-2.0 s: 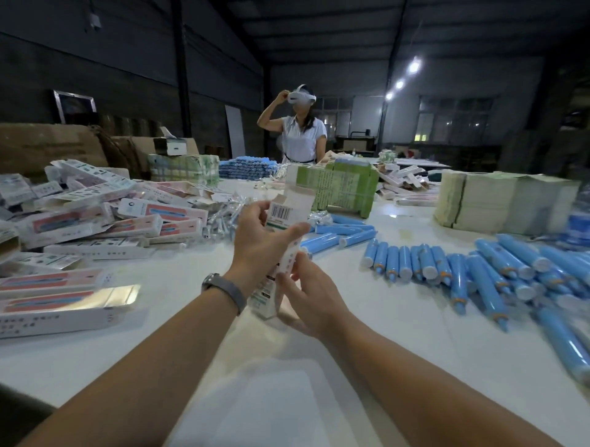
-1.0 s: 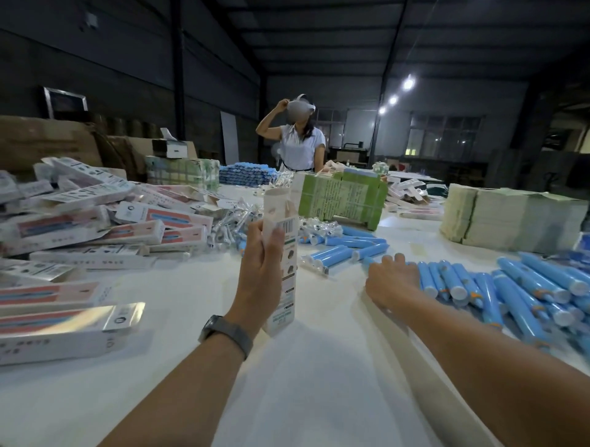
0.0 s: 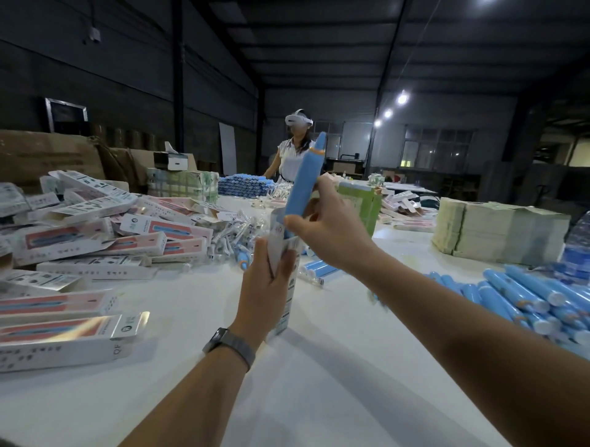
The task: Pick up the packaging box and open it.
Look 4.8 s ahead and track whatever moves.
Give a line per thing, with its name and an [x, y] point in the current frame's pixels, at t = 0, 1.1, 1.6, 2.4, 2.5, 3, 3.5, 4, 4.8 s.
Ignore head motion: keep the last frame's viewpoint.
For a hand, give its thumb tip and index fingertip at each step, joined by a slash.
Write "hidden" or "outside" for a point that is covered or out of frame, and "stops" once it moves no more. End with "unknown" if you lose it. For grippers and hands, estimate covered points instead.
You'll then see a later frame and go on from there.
white and pink packaging box: [282, 272] [275, 255] [270, 255] [294, 282] [295, 282] [296, 287] [294, 289] stops
brush head in clear wrapper: [312, 277] [311, 278] [318, 204] hidden hidden hidden hidden hidden hidden
left hand: [293, 248]/[284, 253] [294, 254]/[270, 245] [285, 249]/[268, 247] [295, 249]/[287, 233] [295, 249]/[284, 227] [288, 249]/[292, 235] [285, 246]/[279, 219] [283, 248]/[286, 225] [283, 246]/[289, 228]
right hand: [281, 217]/[299, 192] [321, 289]/[317, 277] [344, 185]/[333, 182] [300, 231]/[304, 212] [305, 233]/[310, 216] [302, 237]/[304, 236] [298, 240]/[310, 224] [288, 237]/[285, 238] [293, 229]/[284, 220]

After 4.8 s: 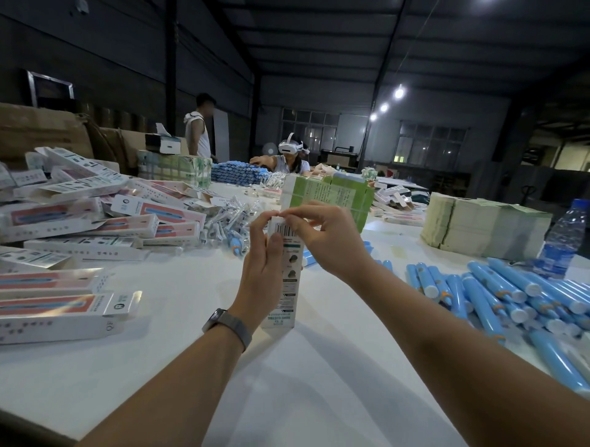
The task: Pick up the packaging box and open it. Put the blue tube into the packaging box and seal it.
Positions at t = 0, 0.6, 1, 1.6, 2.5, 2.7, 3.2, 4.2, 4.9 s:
white and pink packaging box: [284, 272] [293, 274] [443, 295] outside hidden hidden hidden hidden hidden
white and pink packaging box: [63, 317] [63, 317] [63, 317] [63, 317] [63, 317] [121, 324] [351, 276] [257, 249] [239, 240]
left hand: [279, 230]/[285, 212] [284, 260]/[288, 211] unknown
right hand: [288, 214]/[280, 205] [288, 248]/[295, 207] [405, 257]/[409, 256] [570, 329]/[562, 294] [288, 297]/[293, 283] [287, 297]/[292, 285] [282, 294]/[285, 261] [309, 265]/[311, 258] [334, 258]/[343, 248]

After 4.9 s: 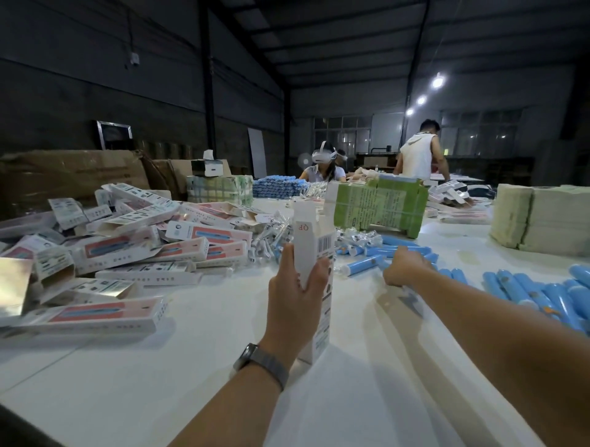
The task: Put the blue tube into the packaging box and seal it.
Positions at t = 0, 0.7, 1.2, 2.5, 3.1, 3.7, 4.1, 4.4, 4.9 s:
white and pink packaging box: [314, 286] [316, 290] [314, 290] [313, 258] [334, 273] [349, 305] [351, 307] [350, 305] [351, 310]
blue tube with orange ring: [387, 265] [345, 179] hidden hidden hidden hidden hidden hidden hidden
left hand: [327, 259]/[315, 248] [327, 259]/[310, 249] [325, 250]/[313, 251] [320, 267]/[309, 263] [338, 273]/[316, 232] [335, 258]/[340, 237] [336, 256]/[345, 239] [337, 259]/[323, 225] [335, 258]/[341, 238]
right hand: [393, 270]/[401, 258] [330, 170]/[376, 104] [295, 213]/[306, 204] [368, 165]/[384, 145] [342, 233]/[335, 204] [350, 249]/[352, 226] [347, 250]/[351, 243] [345, 250]/[363, 217] [344, 243]/[338, 243]

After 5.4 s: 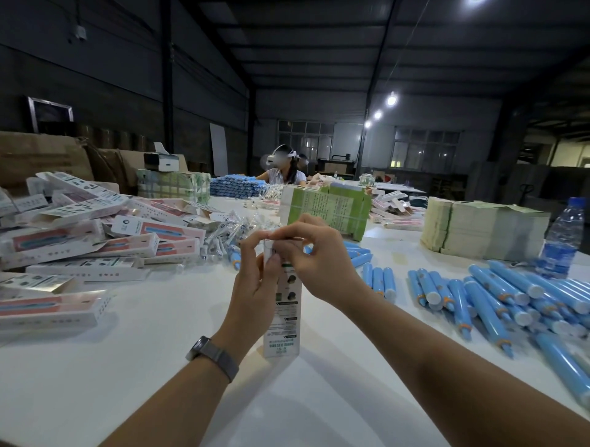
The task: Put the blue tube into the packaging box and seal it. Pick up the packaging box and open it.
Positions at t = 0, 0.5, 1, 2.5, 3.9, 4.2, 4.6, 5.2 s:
white and pink packaging box: [283, 298] [283, 297] [284, 295] [284, 297] [400, 294] outside hidden hidden
left hand: [276, 252]/[279, 234] [282, 251]/[279, 234] [276, 254]/[276, 231] [275, 250]/[276, 235] [268, 257]/[273, 235] [273, 271]/[288, 268] [292, 282]/[299, 279] [228, 289]/[234, 275]
right hand: [275, 241]/[267, 237] [275, 238]/[268, 237] [276, 231]/[268, 232] [269, 234]/[267, 230] [359, 254]/[365, 227] outside [512, 324]/[507, 298] [284, 315]/[287, 292]

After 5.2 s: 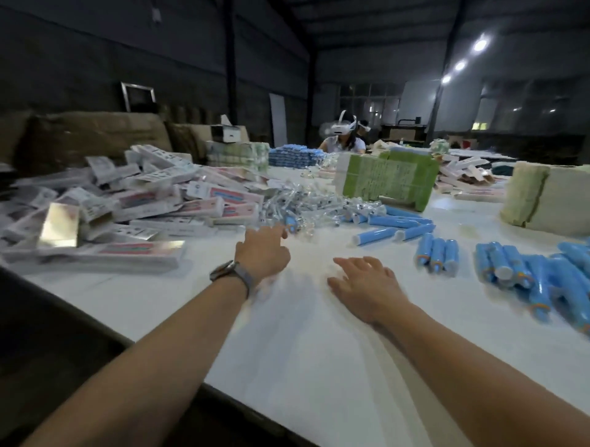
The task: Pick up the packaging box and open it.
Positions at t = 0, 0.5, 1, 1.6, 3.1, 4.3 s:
white and pink packaging box: [124, 254] [178, 253] [335, 244] [349, 232] [337, 234] [257, 199]
blue tube with orange ring: [437, 254] [437, 254] [437, 254] [437, 254] [378, 140] hidden
left hand: [279, 248]/[284, 236] [199, 258]/[217, 231] [301, 197]/[300, 192] [304, 223]/[321, 205] [340, 223]/[341, 218] [281, 210]/[269, 210]
right hand: [330, 275]/[334, 255] [326, 276]/[331, 258] [320, 279]/[331, 241] [369, 233]/[353, 247] [398, 106]/[419, 79] [313, 199]/[314, 183]

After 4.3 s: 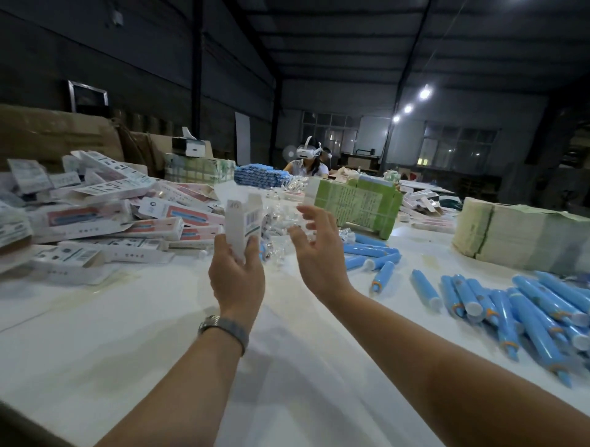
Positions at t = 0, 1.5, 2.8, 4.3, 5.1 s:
white and pink packaging box: [243, 235] [266, 235] [312, 288] [315, 288] [316, 283]
left hand: [254, 237]/[240, 236] [274, 244]/[260, 251] [315, 258]/[313, 227] [313, 246]/[314, 218] [318, 248]/[313, 216]
right hand: [291, 227]/[292, 210] [310, 185]/[318, 159] [318, 246]/[326, 226] [306, 228]/[305, 229] [311, 222]/[312, 229]

